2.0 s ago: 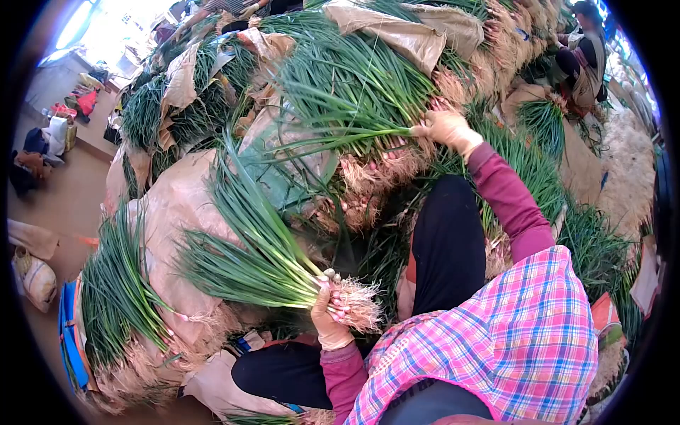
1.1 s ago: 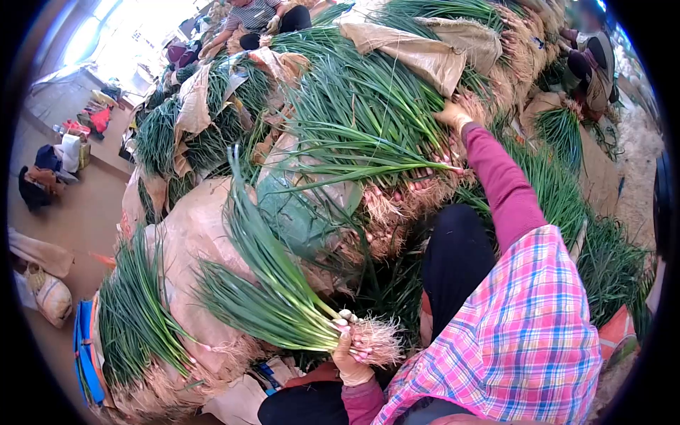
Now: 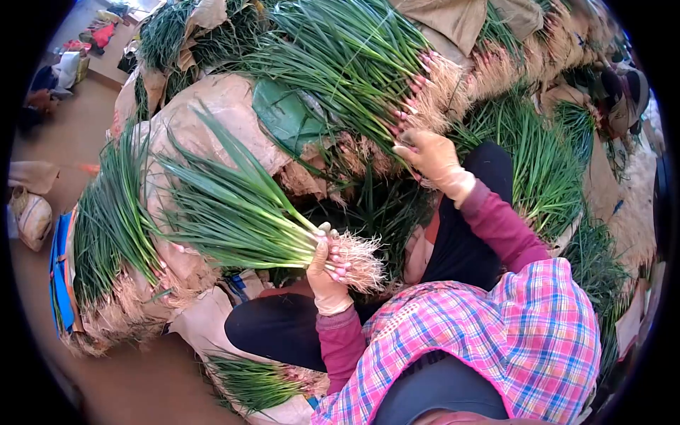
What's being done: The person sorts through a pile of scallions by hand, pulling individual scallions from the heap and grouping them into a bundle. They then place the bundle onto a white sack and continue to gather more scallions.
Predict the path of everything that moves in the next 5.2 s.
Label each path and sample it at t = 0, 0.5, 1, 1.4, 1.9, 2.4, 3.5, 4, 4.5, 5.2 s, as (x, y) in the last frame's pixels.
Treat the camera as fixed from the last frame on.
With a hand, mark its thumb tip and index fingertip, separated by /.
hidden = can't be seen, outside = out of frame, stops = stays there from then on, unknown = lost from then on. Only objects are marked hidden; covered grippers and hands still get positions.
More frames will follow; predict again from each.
bundle of scallions: (278, 232) (282, 234) (253, 264) (265, 256) (295, 232) (293, 236) (291, 243) (288, 234) (258, 263) (283, 249)
single scallion: (372, 130) (339, 173) (282, 201) hidden hidden hidden hidden hidden hidden hidden
single scallion: hidden hidden hidden (349, 100) (350, 177) (355, 176) (353, 186) (357, 178) (285, 194) (337, 201)
left hand: (321, 238)/(326, 225) (335, 239)/(343, 227) (278, 294)/(285, 277) (303, 279)/(303, 259) (356, 240)/(363, 227) (344, 247)/(353, 236) (337, 256)/(352, 246) (347, 252)/(358, 242) (291, 305)/(291, 289) (341, 266)/(346, 259)
right hand: (396, 142)/(405, 133) (339, 210)/(341, 207) (385, 198)/(380, 191) (375, 119)/(383, 117) (361, 190)/(361, 190) (360, 174)/(344, 178) (365, 241)/(374, 246) (352, 82)/(350, 76) (486, 65)/(478, 62) (328, 99)/(338, 86)

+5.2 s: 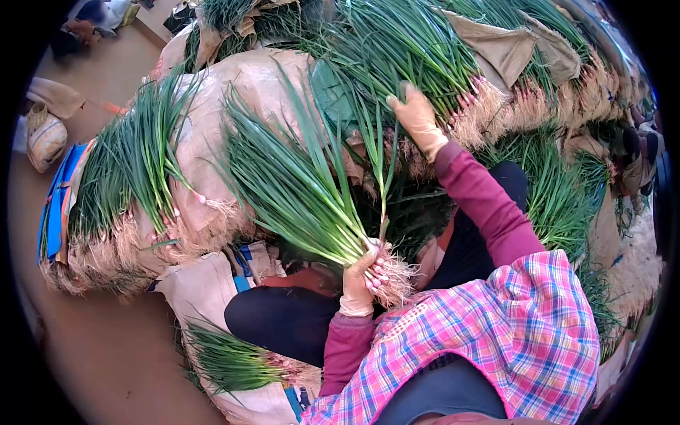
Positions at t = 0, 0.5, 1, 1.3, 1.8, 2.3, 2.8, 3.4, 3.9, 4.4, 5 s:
bundle of scallions: (319, 218) (313, 218) (307, 227) (324, 214) (328, 213) (329, 223) (321, 223) (330, 224) (326, 220) (331, 216) (312, 227)
single scallion: (382, 183) (384, 184) (353, 179) hidden hidden hidden hidden hidden hidden hidden hidden
single scallion: hidden hidden hidden (411, 117) (364, 167) (361, 183) hidden hidden hidden hidden hidden
single scallion: hidden hidden hidden hidden hidden hidden (416, 151) (370, 187) hidden hidden hidden
single scallion: hidden hidden hidden hidden hidden hidden hidden (406, 147) (401, 144) (374, 182) hidden
left hand: (374, 246)/(378, 241) (372, 247)/(376, 244) (355, 255)/(354, 227) (363, 246)/(357, 216) (378, 241)/(387, 235) (377, 248)/(385, 234) (359, 262)/(364, 227) (376, 249)/(384, 241) (369, 247)/(373, 222) (383, 241)/(388, 233) (351, 273)/(346, 233)
right hand: (392, 92)/(402, 83) (370, 93)/(371, 94) (426, 226)/(422, 220) (424, 134)/(433, 130) (371, 201)/(364, 208) (387, 190)/(379, 196) (422, 170)/(426, 166) (381, 197)/(377, 200) (408, 160)/(409, 164) (384, 192)/(381, 192) (400, 214)/(396, 223)

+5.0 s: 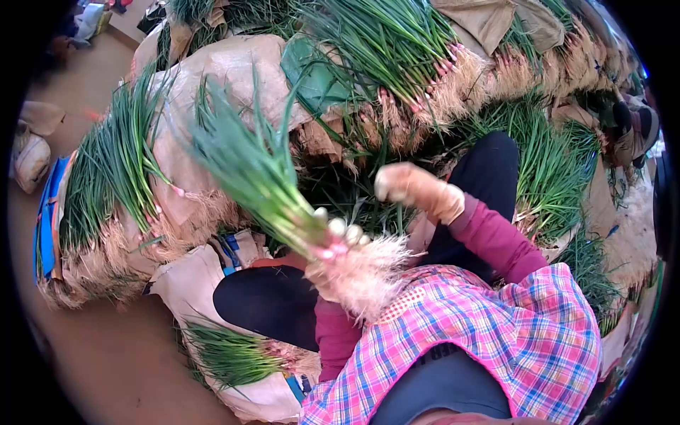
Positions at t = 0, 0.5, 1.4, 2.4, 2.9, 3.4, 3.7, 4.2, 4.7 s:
bundle of scallions: (285, 207) (301, 199) (307, 193) (300, 202) (305, 199) (304, 192) (303, 199) (292, 198) (320, 189)
single scallion: hidden (368, 78) (359, 148) hidden hidden hidden hidden hidden hidden
single scallion: hidden hidden (389, 137) (383, 140) (350, 150) (353, 145) (350, 151) (333, 150) hidden
left hand: (329, 252)/(322, 210) (349, 223)/(355, 194) (363, 215)/(368, 204) (354, 222)/(359, 205) (360, 220)/(363, 209) (360, 213)/(367, 203) (354, 224)/(362, 207) (348, 223)/(355, 207) (370, 220)/(376, 213)
right hand: (380, 187)/(377, 197) (389, 102)/(390, 103) (370, 163)/(359, 165) (376, 175)/(383, 172) (354, 161)/(346, 161) (363, 164)/(354, 166) (387, 144)/(383, 145) (381, 142)/(374, 143) (165, 143)/(142, 129)

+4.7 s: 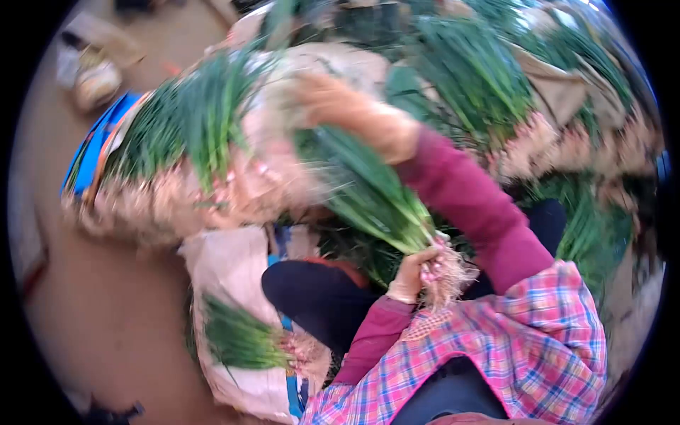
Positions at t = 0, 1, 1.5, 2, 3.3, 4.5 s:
bundle of scallions: (388, 210) (384, 193) (389, 192) (371, 202) (387, 201) (387, 203)
single scallion: hidden (442, 155) (429, 157) (409, 164) hidden hidden
left hand: (426, 247)/(431, 242) (441, 225)/(443, 223) (428, 230)/(436, 218) (397, 245)/(405, 220) (430, 230)/(435, 214) (435, 237)/(441, 229)
right hand: (278, 128)/(255, 107) (440, 169)/(438, 169) (433, 172)/(421, 172) (426, 214)/(427, 219) (448, 159)/(444, 156) (439, 173)/(440, 176)

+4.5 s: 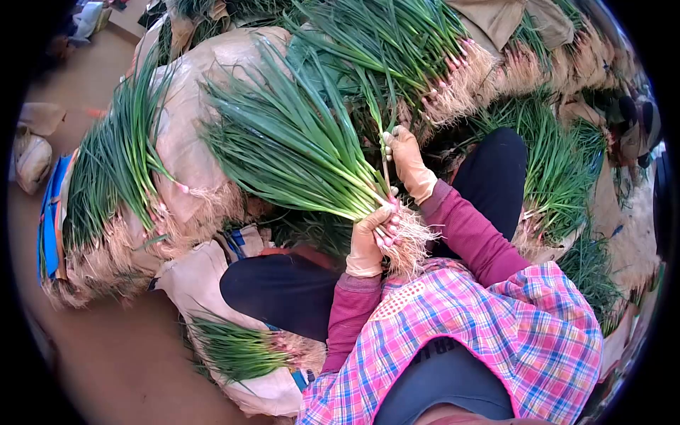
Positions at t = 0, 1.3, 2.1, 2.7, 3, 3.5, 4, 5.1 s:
single scallion: hidden (374, 80) (377, 132) (377, 133) (367, 142) (359, 138) hidden hidden
left hand: (386, 206)/(393, 195) (371, 204)/(374, 180) (386, 200)/(390, 193) (383, 199)/(390, 189) (374, 209)/(381, 194) (369, 221)/(369, 185) (380, 199)/(384, 185) (369, 217)/(367, 182)
right hand: (382, 130)/(384, 134) (394, 91)/(404, 88) (374, 150)/(371, 148) (385, 149)/(377, 152) (382, 172)/(376, 182) (397, 162)/(396, 162) (377, 159)/(377, 159) (389, 157)/(393, 155)

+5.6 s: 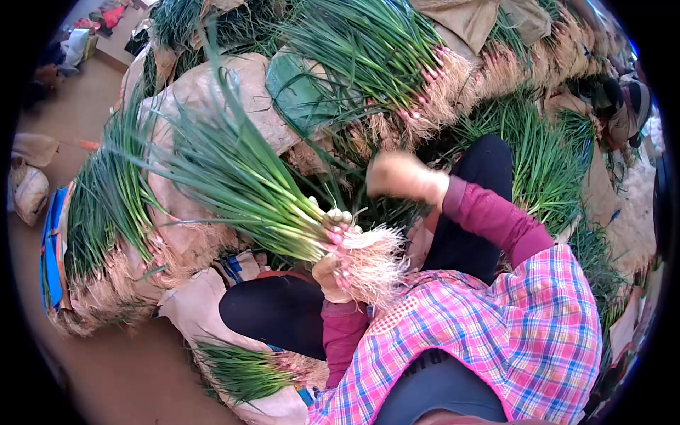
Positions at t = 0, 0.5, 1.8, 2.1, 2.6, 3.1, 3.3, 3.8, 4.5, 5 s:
bundle of scallions: (282, 212) (308, 204) (310, 202) (308, 200) (304, 203) (307, 206) (306, 209) (294, 209) (306, 205) (304, 207)
single scallion: hidden hidden (372, 139) (360, 145) (336, 150) hidden hidden hidden hidden hidden
single scallion: hidden hidden hidden hidden (378, 110) (356, 161) (348, 167) hidden hidden hidden
left hand: (338, 255)/(317, 205) (370, 221)/(371, 208) (372, 227)/(372, 207) (368, 231)/(371, 208) (363, 233)/(361, 210) (366, 236)/(371, 207) (355, 247)/(363, 211) (345, 247)/(337, 196) (362, 235)/(361, 217) (365, 239)/(367, 208)
right hand: (375, 179)/(379, 173) (355, 173)/(356, 172) (375, 151)/(369, 153) (376, 153)/(371, 158) (384, 131)/(387, 134) (377, 167)/(369, 169) (371, 213)/(371, 210) (383, 179)/(384, 172) (348, 159)/(343, 166) (369, 145)/(359, 149)

